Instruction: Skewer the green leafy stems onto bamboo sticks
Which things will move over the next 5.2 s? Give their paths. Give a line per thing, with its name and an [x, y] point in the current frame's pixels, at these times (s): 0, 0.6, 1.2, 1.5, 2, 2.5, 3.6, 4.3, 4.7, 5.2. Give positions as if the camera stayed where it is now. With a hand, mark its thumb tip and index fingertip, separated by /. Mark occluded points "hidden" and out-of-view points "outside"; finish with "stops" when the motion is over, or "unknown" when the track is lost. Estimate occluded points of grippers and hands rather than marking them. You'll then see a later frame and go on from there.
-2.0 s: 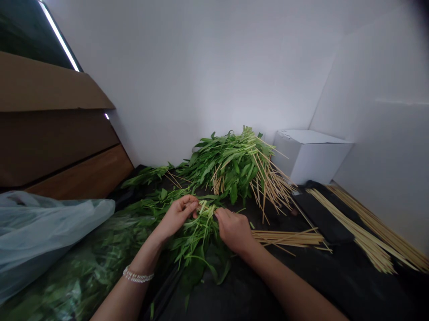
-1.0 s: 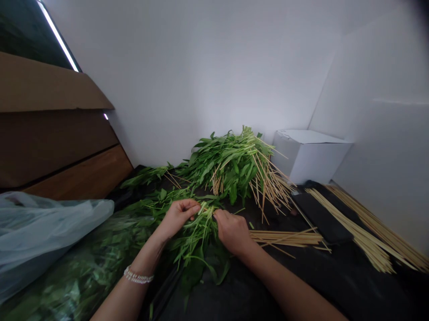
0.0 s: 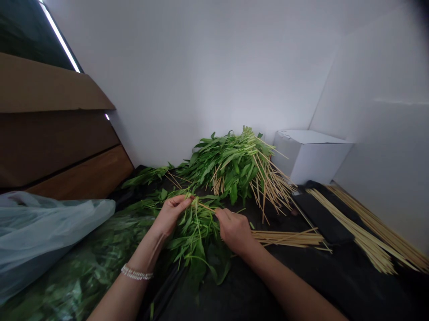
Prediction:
bamboo skewer with leafy stems: [204, 206] [202, 207] [201, 209] [201, 210] [202, 209] [185, 240] [200, 205] stops
green leafy stem: hidden hidden hidden hidden hidden [191, 202] [182, 204] [183, 204] [187, 207] [189, 209]
left hand: [193, 201]/[194, 199] [195, 202]/[197, 202] [202, 214]/[203, 207] [196, 208]/[196, 205] [194, 203]/[194, 203] [191, 198]/[194, 201] [185, 195]/[185, 192] [185, 195]/[185, 193] [189, 198]/[189, 198] [189, 199]/[192, 200]
right hand: [220, 216]/[216, 215] [220, 219]/[216, 221] [217, 220]/[213, 222] [217, 219]/[213, 222] [218, 218]/[214, 222] [209, 239]/[210, 243] [219, 218]/[212, 213] [221, 217]/[213, 212] [220, 218]/[212, 212] [220, 217]/[213, 215]

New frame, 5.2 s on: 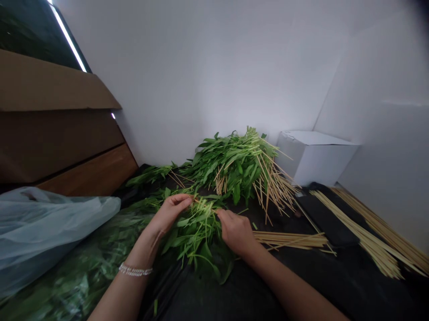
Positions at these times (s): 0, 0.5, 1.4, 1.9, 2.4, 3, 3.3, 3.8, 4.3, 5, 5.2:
bamboo skewer with leafy stems: [204, 206] [187, 241] [188, 237] [193, 221] [203, 204] [203, 203] [203, 203] [202, 206] [186, 236] [184, 240] [186, 236]
green leafy stem: hidden hidden [189, 210] [175, 192] [183, 202] [185, 201] [185, 201] [187, 207] hidden hidden hidden
green leafy stem: hidden hidden hidden hidden hidden hidden hidden hidden hidden [192, 207] [192, 196]
left hand: [193, 198]/[196, 199] [196, 204]/[196, 203] [192, 211]/[197, 210] [179, 189]/[177, 186] [189, 194]/[186, 191] [189, 194]/[187, 191] [189, 195]/[186, 192] [190, 201]/[188, 198] [173, 193]/[191, 199] [195, 208]/[199, 208] [193, 198]/[194, 197]
right hand: [223, 217]/[217, 215] [209, 242]/[212, 246] [208, 241]/[211, 244] [214, 229]/[212, 232] [223, 216]/[216, 212] [222, 216]/[216, 212] [223, 216]/[216, 212] [223, 220]/[215, 214] [213, 240]/[208, 240] [209, 245]/[205, 243] [210, 241]/[207, 241]

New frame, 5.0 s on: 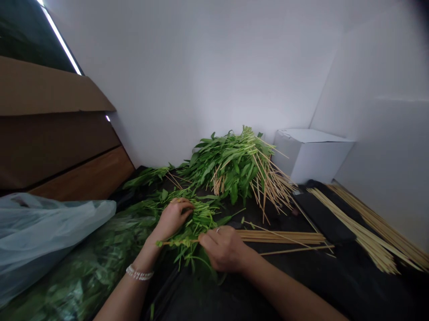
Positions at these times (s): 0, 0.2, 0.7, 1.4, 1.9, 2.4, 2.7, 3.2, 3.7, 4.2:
bamboo skewer with leafy stems: [181, 242] [183, 237] [199, 203] [200, 204] [200, 205] stops
green leafy stem: [190, 209] [189, 198] [181, 202] [182, 202] [185, 204] [187, 204] [187, 204] [188, 207] hidden hidden
left hand: [193, 209]/[196, 209] [190, 199]/[191, 198] [183, 195]/[181, 191] [185, 195]/[185, 192] [190, 199]/[187, 195] [190, 200]/[189, 199] [192, 201]/[191, 199] [194, 204]/[192, 204] [196, 208]/[193, 208] [191, 203]/[191, 203]
right hand: [206, 246]/[203, 245] [208, 242]/[204, 242] [220, 217]/[214, 215] [220, 217]/[214, 216] [221, 218]/[216, 219] stops

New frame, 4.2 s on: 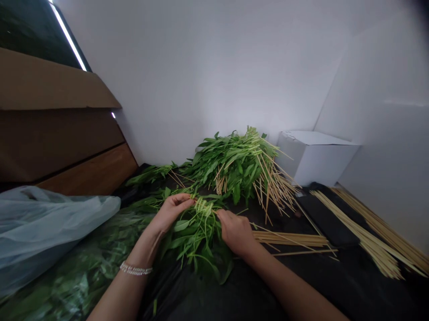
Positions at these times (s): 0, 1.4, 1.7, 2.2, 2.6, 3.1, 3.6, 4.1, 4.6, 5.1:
bamboo skewer with leafy stems: [204, 207] [192, 197] [213, 170] [205, 182] [178, 173] [158, 153] [170, 170] [163, 172] stops
left hand: [195, 201]/[194, 202] [191, 197]/[188, 193] [184, 191]/[192, 196] [212, 208]/[216, 202] [201, 191]/[204, 194] [169, 164]/[171, 167] [177, 166]/[174, 166] [191, 187]/[192, 186] [188, 210]/[190, 208] [182, 197]/[184, 194]
right hand: [222, 218]/[218, 219] [222, 213]/[218, 210] [236, 201]/[231, 203] [227, 212]/[220, 208] [218, 218]/[214, 206] [217, 222]/[211, 208] [221, 225]/[211, 212] [229, 217]/[223, 218] [234, 229]/[238, 232] [238, 224]/[237, 229]

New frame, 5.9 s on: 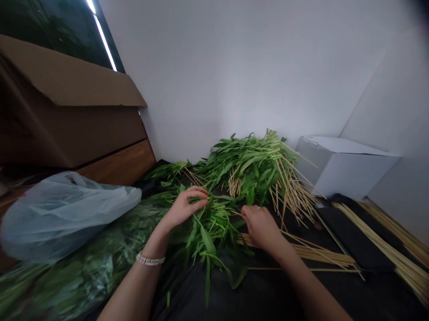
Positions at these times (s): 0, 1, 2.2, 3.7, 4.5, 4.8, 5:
bamboo skewer: [240, 215] [229, 209] [236, 204] [236, 212] stops
bunch of loose leafy stems: [209, 228] [209, 228] [218, 225] [206, 206] [201, 200] stops
left hand: [208, 202]/[209, 203] [217, 204]/[218, 201] [211, 219]/[223, 203] [192, 197]/[192, 192] [212, 223]/[213, 222] [210, 225]/[210, 225] [206, 217]/[213, 218]
right hand: [247, 216]/[244, 218] [241, 218]/[230, 206] [245, 214]/[237, 203] [243, 218]/[235, 210] stops

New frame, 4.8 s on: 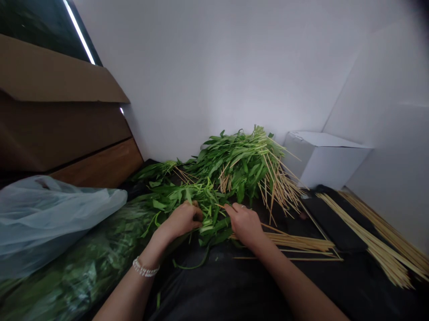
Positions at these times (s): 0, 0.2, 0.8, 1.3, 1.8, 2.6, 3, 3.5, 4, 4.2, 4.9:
bamboo skewer: [226, 207] [226, 207] [226, 206] [227, 197] [221, 204] [220, 209] [220, 209] [224, 195] [223, 196] [219, 199] [218, 201]
green leafy stem: hidden hidden [206, 218] [201, 200] [206, 206] [208, 219] [210, 222] [217, 218] [214, 218] [210, 220] [208, 220]
green leafy stem: hidden hidden hidden hidden hidden hidden hidden [205, 228] [198, 215] [194, 212] [193, 212]
left hand: [201, 223]/[201, 223] [197, 215]/[204, 215] [206, 218]/[207, 219] [202, 195]/[205, 191] [210, 201]/[210, 197] [213, 206]/[212, 205] [216, 208]/[217, 207] [213, 228]/[211, 227] [207, 201]/[208, 201] [200, 193]/[201, 193] [199, 193]/[199, 194]
right hand: [232, 214]/[225, 206] [233, 215]/[225, 206] [233, 213]/[226, 204] [235, 206]/[228, 196] [232, 211]/[222, 201] [228, 215]/[222, 208] [224, 213]/[222, 211] [235, 204]/[231, 202] [233, 206]/[229, 203] [230, 208]/[226, 204] [231, 210]/[225, 204]

